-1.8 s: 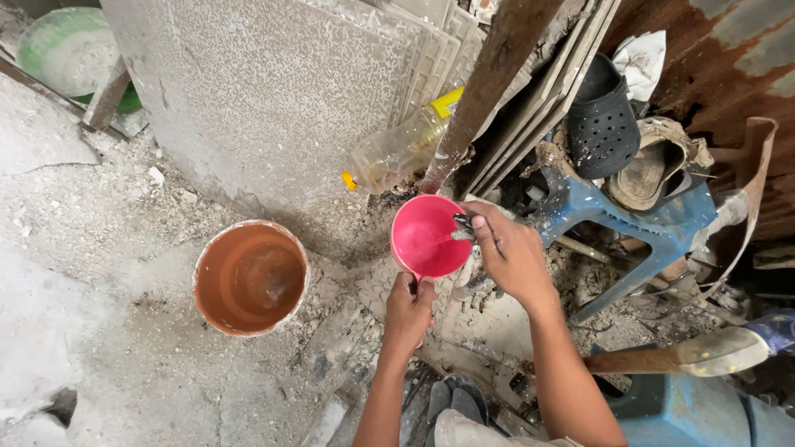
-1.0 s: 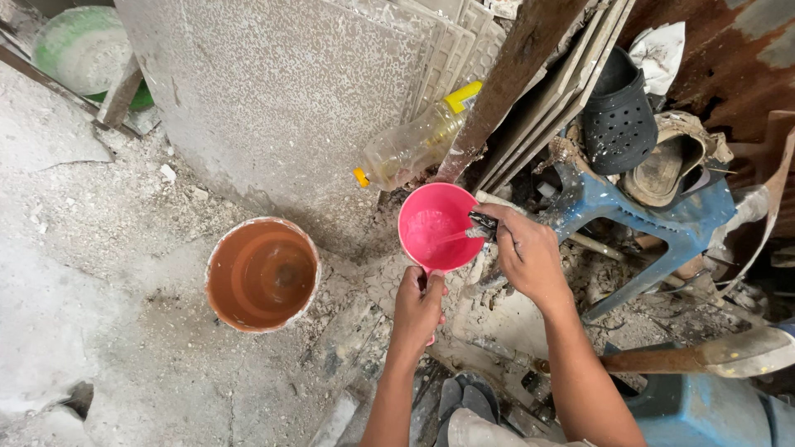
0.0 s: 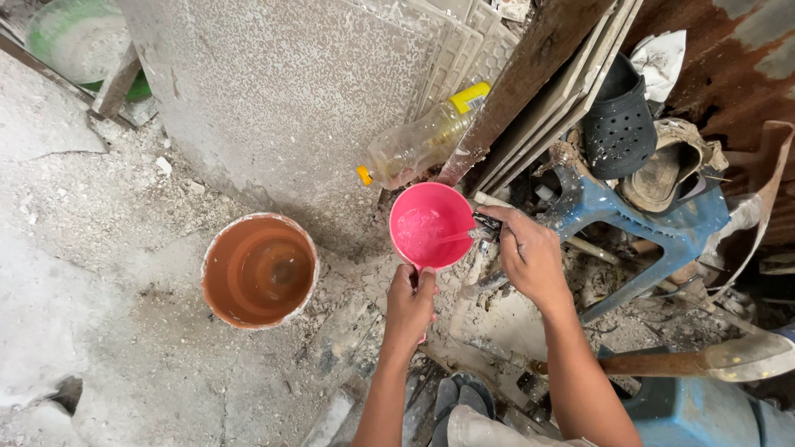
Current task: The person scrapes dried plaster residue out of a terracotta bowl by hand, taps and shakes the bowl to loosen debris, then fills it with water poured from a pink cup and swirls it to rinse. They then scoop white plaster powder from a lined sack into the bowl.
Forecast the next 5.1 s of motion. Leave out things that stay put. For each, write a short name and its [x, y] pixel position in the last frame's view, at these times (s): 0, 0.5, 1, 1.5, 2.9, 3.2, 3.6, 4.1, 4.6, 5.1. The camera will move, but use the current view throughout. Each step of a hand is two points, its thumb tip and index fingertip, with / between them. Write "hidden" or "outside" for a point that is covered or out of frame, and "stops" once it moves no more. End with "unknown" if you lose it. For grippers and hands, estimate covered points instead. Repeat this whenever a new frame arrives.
right hand: [509, 229]/[486, 208] [508, 231]/[484, 209] [508, 229]/[486, 209] [510, 230]/[487, 211] [511, 231]/[487, 214] [510, 234]/[486, 216] [510, 235]/[487, 215] [512, 232]/[488, 214] [513, 233]/[487, 216] [513, 238]/[483, 230]

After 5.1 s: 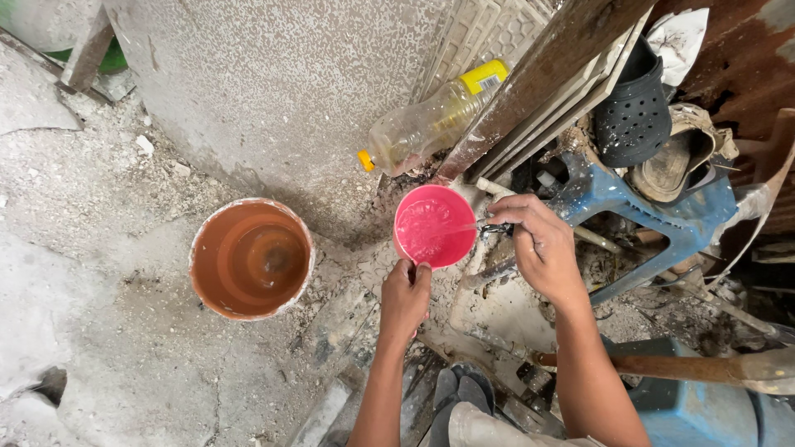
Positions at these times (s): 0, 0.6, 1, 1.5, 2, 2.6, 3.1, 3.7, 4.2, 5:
pink plastic cup: [435, 226] [433, 224] [353, 232] [185, 287] [210, 253] outside outside outside outside hidden
terracotta bowl: [251, 258] [251, 258] [251, 258] [251, 258] [251, 258] [251, 258] [251, 258] [116, 283] hidden hidden
black tap handle: [501, 223] [517, 235] [518, 228] [518, 228] [518, 228] [518, 228] hidden hidden hidden hidden
left hand: [425, 264]/[427, 279] [422, 264]/[423, 279] [352, 279]/[350, 288] [226, 312]/[218, 321] [246, 297]/[233, 286] outside [185, 222]/[118, 236] outside/[15, 350] unknown
right hand: [526, 228]/[496, 219] [532, 238]/[515, 247] [446, 293]/[444, 302] [349, 284]/[339, 284] [398, 258]/[388, 258] [443, 297]/[430, 287] [302, 257]/[311, 238] [136, 215]/[187, 220] unknown

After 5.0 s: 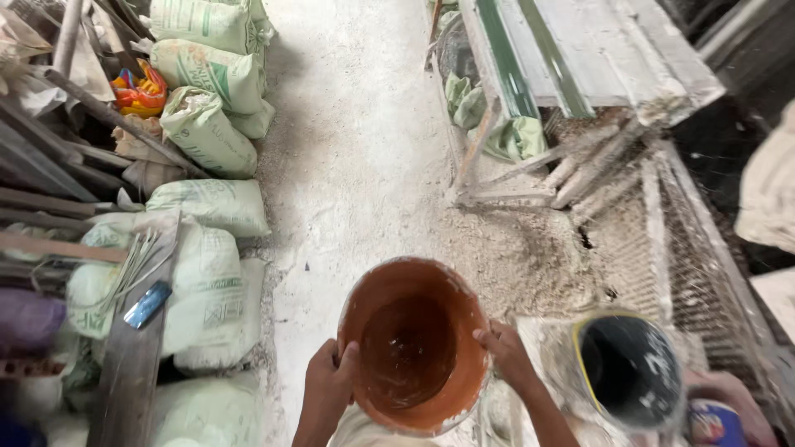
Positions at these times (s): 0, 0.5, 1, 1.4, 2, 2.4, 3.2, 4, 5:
terracotta bowl: [414, 345] [406, 126] [404, 12] outside outside outside outside outside outside
left hand: [352, 343]/[352, 365] [364, 99]/[360, 112] outside/[365, 4] outside outside outside outside outside outside
right hand: [478, 330]/[478, 342] [456, 137]/[449, 145] [445, 17]/[441, 27] outside outside outside outside outside outside

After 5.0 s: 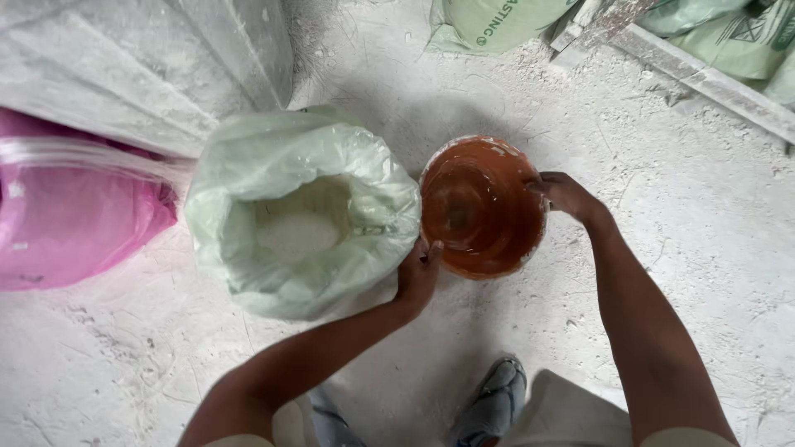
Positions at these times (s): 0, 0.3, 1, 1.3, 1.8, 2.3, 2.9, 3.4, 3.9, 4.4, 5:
open green plaster sack: [303, 216] [303, 216] [333, 173] [345, 179] [329, 183] [345, 204] [323, 209] [335, 188] [340, 191] [358, 210] [347, 210]
left hand: [450, 226]/[435, 244] [452, 304]/[432, 238] [255, 147]/[246, 106] [262, 151]/[213, 121] [261, 202]/[273, 186] [227, 232]/[230, 223] [219, 232]/[232, 229] [262, 159]/[286, 189] [245, 185]/[280, 193] [298, 214]/[312, 220] [272, 189]/[293, 204]
right hand: [515, 177]/[512, 177] [469, 139]/[473, 125] [393, 103]/[421, 68] [420, 157]/[446, 126] [367, 101]/[365, 112] [418, 131]/[413, 126] [372, 87]/[386, 101] [380, 132]/[367, 137] [400, 113]/[410, 93] [335, 191]/[344, 173] [310, 240]/[314, 244]

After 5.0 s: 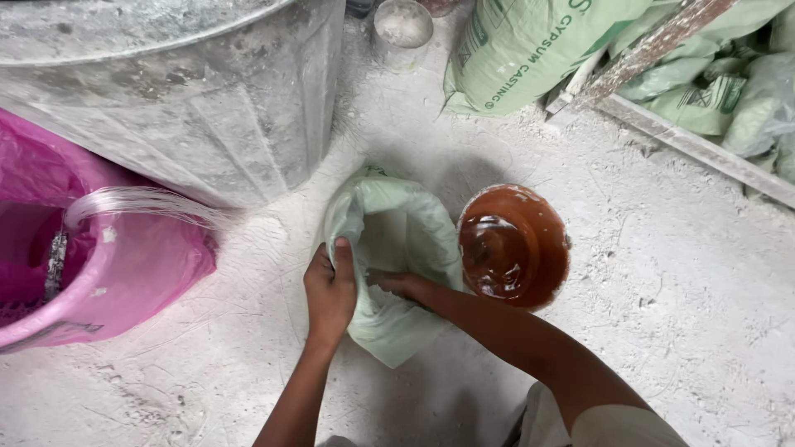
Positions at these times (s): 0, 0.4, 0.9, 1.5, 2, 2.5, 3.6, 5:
left hand: [342, 242]/[354, 256] [352, 261]/[307, 233] [405, 161]/[383, 166] [368, 226]/[331, 183] [368, 248]/[354, 204] [362, 224]/[349, 173] [411, 206]/[391, 168] [363, 244]/[362, 188]
right hand: [351, 290]/[350, 295] [353, 261]/[355, 255] [443, 239]/[457, 233] [512, 217]/[499, 208] [360, 261]/[366, 237] [356, 234]/[357, 221] [458, 213]/[436, 211] [362, 293]/[360, 277]

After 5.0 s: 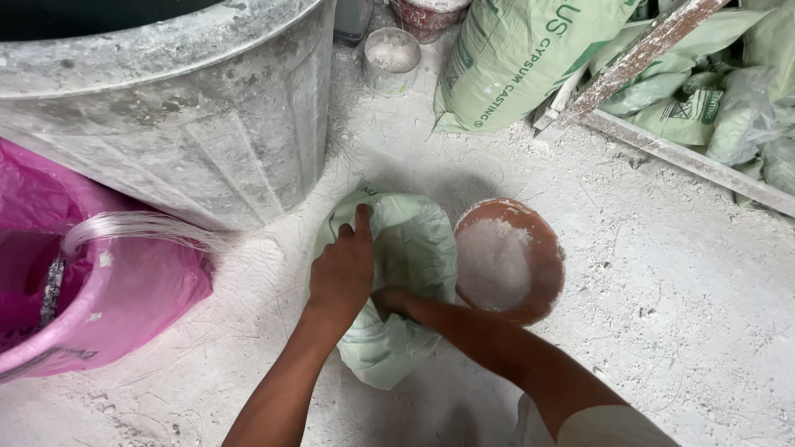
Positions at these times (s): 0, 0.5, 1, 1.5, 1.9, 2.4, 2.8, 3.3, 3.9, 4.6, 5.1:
open green plaster sack: [390, 283] [384, 282] [403, 286] [399, 286] [402, 285] [395, 289] [387, 288] [381, 286] [406, 292] [404, 288] [395, 287]
left hand: [357, 260]/[354, 206] [354, 254]/[347, 205] [363, 240]/[347, 193] [404, 225]/[394, 212] [399, 225]/[382, 206] [344, 259]/[338, 205] [333, 266]/[329, 210] [344, 262]/[340, 210] [391, 223]/[384, 188] [401, 224]/[387, 200] [362, 236]/[340, 222]
right hand: [359, 311]/[358, 295] [352, 294]/[350, 281] [361, 274]/[347, 274] [490, 232]/[471, 228] [506, 226]/[498, 219] [362, 279]/[354, 263] [354, 289]/[347, 277] [351, 309]/[348, 295] [398, 265]/[380, 259] [512, 239]/[496, 228] [369, 255]/[371, 244]

